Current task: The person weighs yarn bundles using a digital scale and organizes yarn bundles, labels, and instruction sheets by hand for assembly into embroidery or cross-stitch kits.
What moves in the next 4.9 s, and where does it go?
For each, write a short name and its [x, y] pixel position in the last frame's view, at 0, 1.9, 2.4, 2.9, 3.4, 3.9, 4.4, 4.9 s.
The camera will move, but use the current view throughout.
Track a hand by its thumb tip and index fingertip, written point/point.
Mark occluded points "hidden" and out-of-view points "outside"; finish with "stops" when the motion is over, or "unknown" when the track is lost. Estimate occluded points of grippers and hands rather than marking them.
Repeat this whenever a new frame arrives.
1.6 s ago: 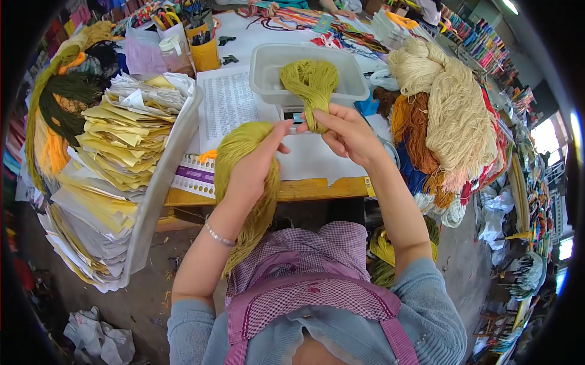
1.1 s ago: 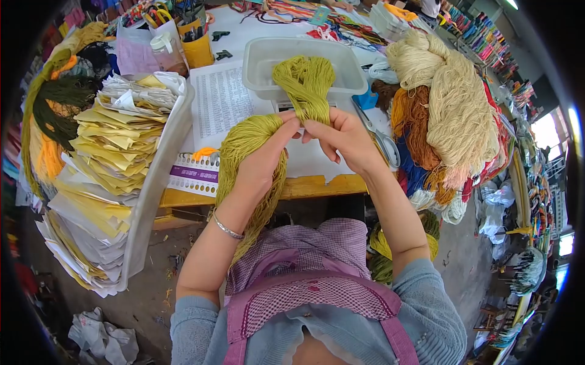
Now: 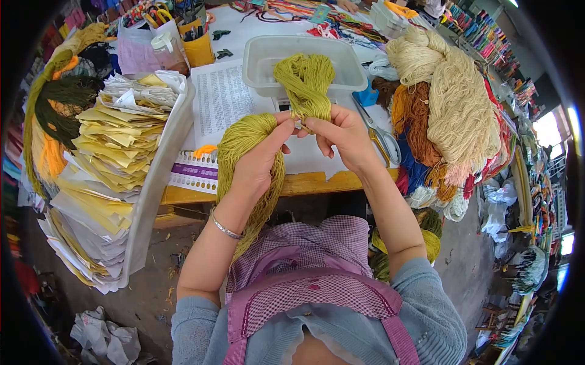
large olive-green yarn hank: [243, 149] [165, 326] [265, 255] [260, 241] [250, 225] [245, 229] [242, 233] [239, 237]
olive-green yarn skein: [306, 84] [416, 235] [312, 260] [315, 247] [305, 241] [297, 250] [297, 248] [293, 258]
small yellow label: [376, 178] [376, 178] [376, 178] [375, 176] [365, 158] [285, 198] [290, 216] [291, 243]
left hand: [290, 122]/[296, 118] [161, 334]/[139, 296] [312, 273]/[302, 207] [301, 255]/[304, 207] [296, 224]/[286, 182] [292, 219]/[281, 178] [285, 243]/[286, 195] [284, 247]/[293, 196]

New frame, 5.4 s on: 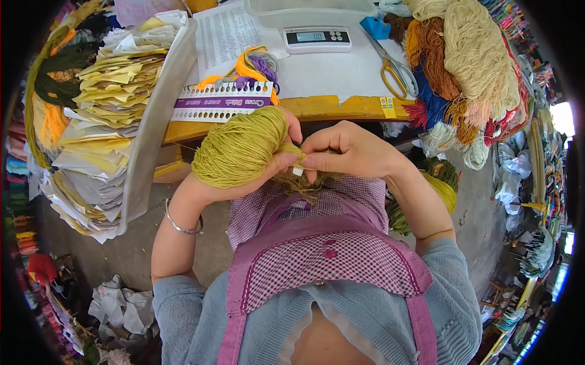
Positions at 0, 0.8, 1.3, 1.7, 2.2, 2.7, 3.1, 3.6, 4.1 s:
large olive-green yarn hank: [239, 148] [241, 159] [215, 154] [204, 152] [205, 154] [201, 164] [198, 166] [213, 151] [214, 160]
olive-green yarn skein: [297, 175] [300, 163] [296, 158] [290, 156] [291, 157] [287, 166] [285, 167] [280, 168] [288, 168]
small yellow label: [298, 164] [292, 127] hidden hidden hidden hidden hidden [263, 115] hidden
left hand: [292, 159]/[298, 136] [287, 136]/[285, 121] [258, 141]/[255, 134] [245, 139]/[244, 131] [248, 140]/[246, 133] [246, 146]/[245, 137] [243, 146]/[241, 137] [252, 121]/[258, 112] [262, 144]/[254, 112]
right hand: [307, 165]/[303, 172] [303, 146]/[300, 130] [385, 22]/[385, 24] [382, 28]/[384, 30] [385, 37]/[384, 39] [389, 39]/[388, 41] [397, 39]/[396, 39] [276, 126]/[274, 127] [282, 143]/[275, 121]

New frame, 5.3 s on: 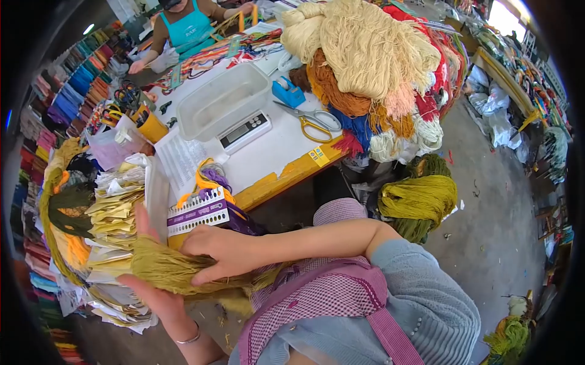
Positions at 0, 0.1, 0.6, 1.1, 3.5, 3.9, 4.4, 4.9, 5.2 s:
large olive-green yarn hank: [169, 267] [165, 262] [179, 254] [179, 253] [229, 327] [201, 302] [190, 253] [176, 242] [166, 204]
olive-green yarn skein: hidden hidden hidden hidden [201, 83] [187, 120] [191, 119] [191, 119] [198, 112]
left hand: [113, 278]/[137, 216] [110, 273]/[140, 215] [126, 250]/[156, 223] [177, 241]/[172, 230] [212, 337]/[218, 339] [198, 323]/[191, 298] [235, 260]/[203, 216] [191, 223]/[192, 203] [175, 178]/[186, 174]
right hand: [198, 279]/[186, 253] [195, 272]/[194, 255] [185, 242]/[189, 239] [183, 228]/[179, 227] [161, 6]/[167, 2] [240, 131]/[223, 106] [209, 241]/[212, 253] [226, 210]/[221, 204] [227, 124]/[232, 115]

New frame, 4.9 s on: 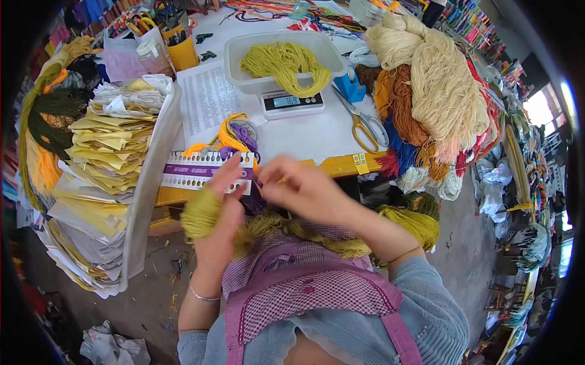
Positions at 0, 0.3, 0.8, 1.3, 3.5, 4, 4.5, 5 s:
large olive-green yarn hank: [202, 215] [198, 157] [235, 135] [232, 134] [171, 285] [175, 259] [232, 217] [215, 208]
olive-green yarn skein: [286, 66] [280, 62] [271, 65] [270, 65] [285, 28] [292, 65] [284, 72] [284, 72]
left hand: [236, 198]/[238, 169] [226, 128]/[241, 128] [279, 96]/[285, 101] [274, 97]/[278, 97] [157, 293]/[164, 288] [165, 241]/[179, 226] [266, 221]/[258, 181] [239, 194]/[248, 181]
right hand: [271, 190]/[265, 181] [296, 89]/[302, 82] [289, 97]/[290, 104] [289, 91]/[289, 96] outside [310, 120]/[314, 89] [270, 207]/[265, 207] [265, 198]/[258, 194]

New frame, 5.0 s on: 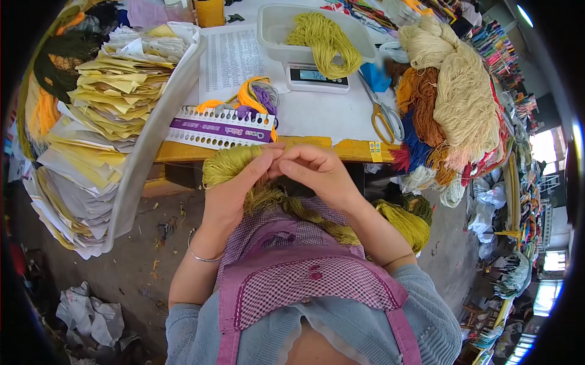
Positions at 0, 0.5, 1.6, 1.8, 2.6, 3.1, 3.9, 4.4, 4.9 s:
large olive-green yarn hank: [229, 168] [214, 169] [254, 97] [251, 95] [156, 272] [138, 336] [279, 190] [279, 188] [274, 185]
olive-green yarn skein: [324, 43] [320, 37] [326, 36] [323, 36] [344, 3] [402, 203] [345, 203] [337, 198] [329, 190]
left hand: [259, 156]/[270, 144] [199, 128]/[212, 84] [312, 68]/[314, 68] [310, 70]/[310, 72] [133, 266]/[137, 262] [145, 298]/[142, 256] [326, 207]/[327, 158] [321, 204]/[322, 159] [322, 192]/[314, 144]
right hand: [286, 165]/[279, 160] [326, 75]/[334, 61] [333, 70]/[324, 70] [327, 72]/[321, 73] unknown

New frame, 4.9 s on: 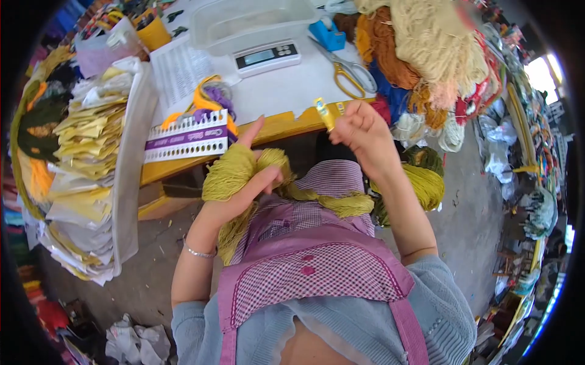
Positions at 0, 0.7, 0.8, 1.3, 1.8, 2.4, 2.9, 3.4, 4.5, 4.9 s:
large olive-green yarn hank: [229, 176] [199, 175] [196, 171] [203, 179] [200, 178] [182, 174] [174, 176] [177, 178] [186, 198] [153, 221]
olive-green yarn skein: [272, 166] [251, 173] [260, 167] [277, 181] [247, 157] [241, 166] [233, 165] [238, 168] [229, 175] [243, 193]
small yellow label: [324, 113] [254, 154] [255, 153] [265, 174] [258, 150] [228, 157] [217, 158] [221, 159] [233, 168] [287, 193]
blue tape dispenser: [327, 35] [327, 35] [327, 35] [327, 35] [327, 35] [328, 34] [327, 32] [327, 32] [314, 38] [314, 38]
left hand: [277, 170]/[262, 124] [249, 181]/[248, 127] [248, 176]/[244, 127] [255, 175]/[252, 160] [248, 155]/[239, 143] [220, 162]/[216, 153] [208, 164]/[206, 157] [213, 165]/[210, 159] [230, 180]/[215, 138] [186, 207]/[170, 170]
right hand: [340, 124]/[347, 118] [262, 166]/[270, 145] [264, 162]/[272, 144] [269, 168]/[270, 176] [260, 154]/[251, 141] [340, 30]/[340, 35] [335, 29]/[337, 34] [339, 41]/[338, 42] [249, 174]/[240, 153] [329, 201]/[322, 182]

